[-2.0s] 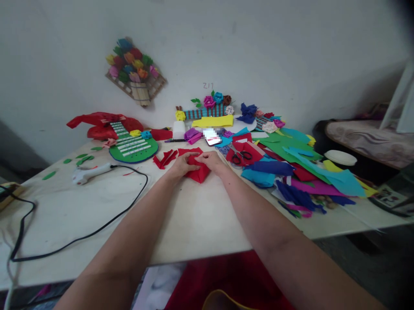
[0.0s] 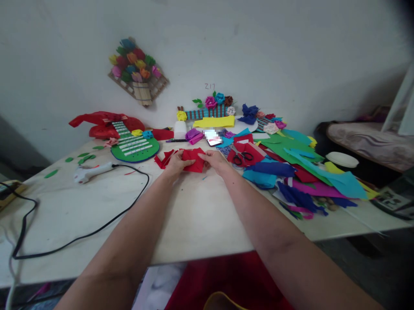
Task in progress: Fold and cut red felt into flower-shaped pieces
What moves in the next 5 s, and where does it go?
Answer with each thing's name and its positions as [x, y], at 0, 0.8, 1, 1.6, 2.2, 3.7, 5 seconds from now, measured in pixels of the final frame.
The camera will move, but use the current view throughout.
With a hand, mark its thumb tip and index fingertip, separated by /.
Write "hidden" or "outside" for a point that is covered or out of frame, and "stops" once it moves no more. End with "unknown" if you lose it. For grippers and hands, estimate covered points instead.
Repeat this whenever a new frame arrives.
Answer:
red felt square: [194, 161] [195, 161] [194, 160] [191, 157] [186, 156] [187, 159] [188, 160]
left hand: [197, 161]/[193, 155] [200, 161]/[195, 156] [198, 159]/[193, 155] [195, 158]/[192, 155] [188, 158]/[187, 152] [192, 163]/[190, 160] [192, 163]/[192, 160]
right hand: [198, 155]/[201, 158] [200, 153]/[204, 158] [200, 153]/[202, 157] [195, 160]/[198, 158] [199, 162]/[190, 157] [192, 168]/[194, 167] [193, 167]/[198, 166]

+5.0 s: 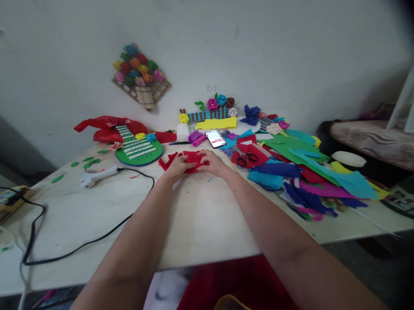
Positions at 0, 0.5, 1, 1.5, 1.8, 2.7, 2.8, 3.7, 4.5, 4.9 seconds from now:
red felt square: [192, 162] [193, 161] [196, 158] [196, 158] [197, 158] [197, 158] [197, 158] [204, 154] stops
left hand: [197, 165]/[196, 162] [199, 166]/[197, 163] [195, 159]/[194, 156] [196, 160]/[196, 158] [198, 161]/[197, 159] [198, 162]/[194, 159] [198, 162]/[195, 159] [199, 160]/[194, 155] [201, 156]/[194, 158] [202, 156]/[192, 146]
right hand: [197, 170]/[202, 168] [198, 169]/[203, 169] [207, 150]/[206, 155] [198, 160]/[200, 160] [198, 159]/[203, 160] [211, 145]/[206, 158] [211, 146]/[206, 157] [207, 151]/[210, 151] stops

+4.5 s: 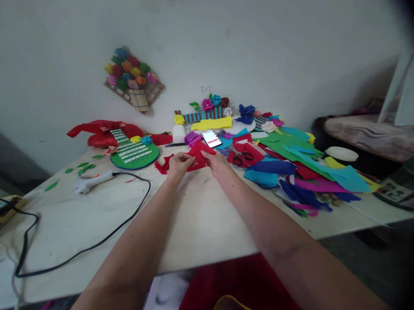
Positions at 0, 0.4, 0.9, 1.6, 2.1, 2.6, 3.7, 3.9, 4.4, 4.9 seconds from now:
red felt square: [199, 156] [199, 155] [196, 158] [193, 155] [191, 154] [191, 153] [194, 162] [196, 166] stops
left hand: [197, 158]/[190, 159] [198, 157]/[188, 147] [196, 161]/[196, 161] [194, 156]/[192, 158] [193, 157]/[191, 159] [192, 155]/[191, 159] [196, 165]/[192, 165] [198, 170]/[189, 172] [198, 170]/[189, 169] [196, 164]/[194, 165]
right hand: [202, 151]/[203, 151] [202, 150]/[204, 151] [195, 159]/[197, 156] [189, 163]/[194, 165] [188, 163]/[195, 167] [188, 164]/[193, 168] [200, 156]/[201, 159] [200, 160]/[202, 161] [198, 166]/[204, 165] [199, 164]/[202, 163]

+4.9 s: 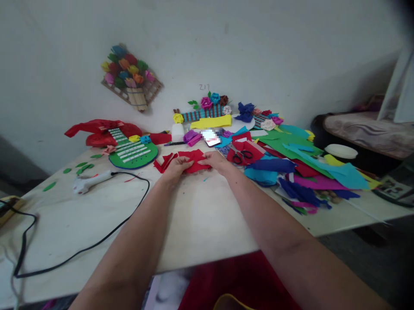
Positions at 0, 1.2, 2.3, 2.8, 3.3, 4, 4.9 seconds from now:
right hand: [198, 163]/[201, 162] [200, 162]/[196, 159] [204, 156]/[197, 156] [199, 158]/[204, 163] stops

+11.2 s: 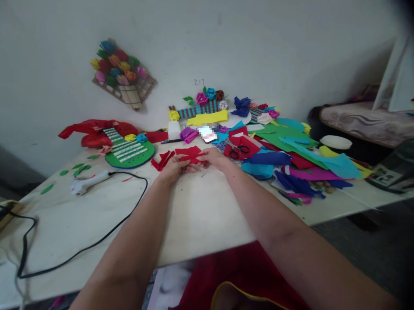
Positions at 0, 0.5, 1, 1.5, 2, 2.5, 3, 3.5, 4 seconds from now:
left hand: [192, 162]/[192, 160] [187, 160]/[190, 155] [184, 161]/[186, 158] [182, 161]/[185, 159] [183, 162]/[187, 157] [184, 162]/[188, 157] [191, 159]/[187, 162] [191, 158]/[187, 162] [175, 147]/[182, 153]

